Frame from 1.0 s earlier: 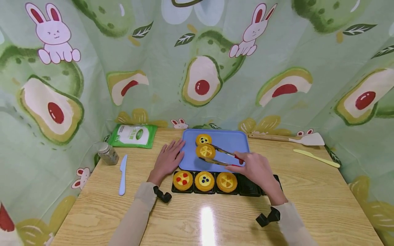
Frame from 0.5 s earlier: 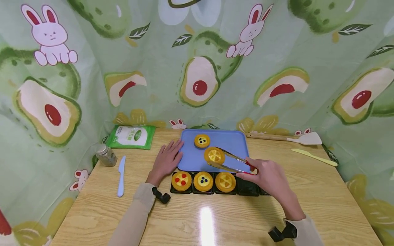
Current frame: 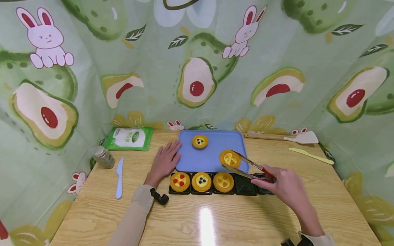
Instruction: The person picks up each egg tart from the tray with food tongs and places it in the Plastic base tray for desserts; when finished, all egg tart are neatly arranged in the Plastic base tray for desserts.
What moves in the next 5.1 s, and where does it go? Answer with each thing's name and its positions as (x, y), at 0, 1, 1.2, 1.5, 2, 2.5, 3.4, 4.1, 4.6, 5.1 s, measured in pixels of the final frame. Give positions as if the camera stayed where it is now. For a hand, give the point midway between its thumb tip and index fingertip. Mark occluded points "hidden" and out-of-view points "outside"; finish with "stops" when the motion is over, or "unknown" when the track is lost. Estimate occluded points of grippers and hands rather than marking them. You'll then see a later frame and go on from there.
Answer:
metal food tongs with red handles: (252, 172) (270, 193) (269, 193) (268, 193) (267, 191) (262, 182) (244, 161) (226, 149) (217, 146) (214, 146)
egg tart with yellow fruit pieces: (230, 159) (247, 181) stops
right hand: (255, 177) (272, 198) (271, 201) (272, 203) (269, 199) (265, 188) (251, 172) (232, 158) (223, 154) (218, 152)

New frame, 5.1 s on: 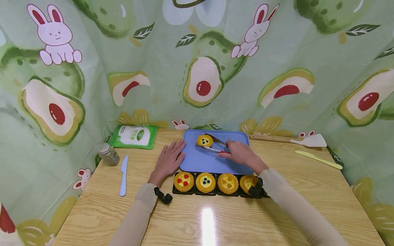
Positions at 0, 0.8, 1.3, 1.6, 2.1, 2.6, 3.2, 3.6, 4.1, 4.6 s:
metal food tongs with red handles: (219, 146) (220, 146) (223, 150) (228, 157) (245, 165) (263, 175) (287, 190) (295, 201) (292, 202) (297, 197)
egg tart with three blueberries: (205, 141) (205, 142) (207, 145) (211, 150) (227, 157) (244, 163) (267, 174) (276, 185) (274, 186) (273, 186)
right hand: (223, 153) (225, 153) (231, 157) (236, 164) (252, 174) (268, 184) (288, 195) (297, 207) (293, 207) (297, 206)

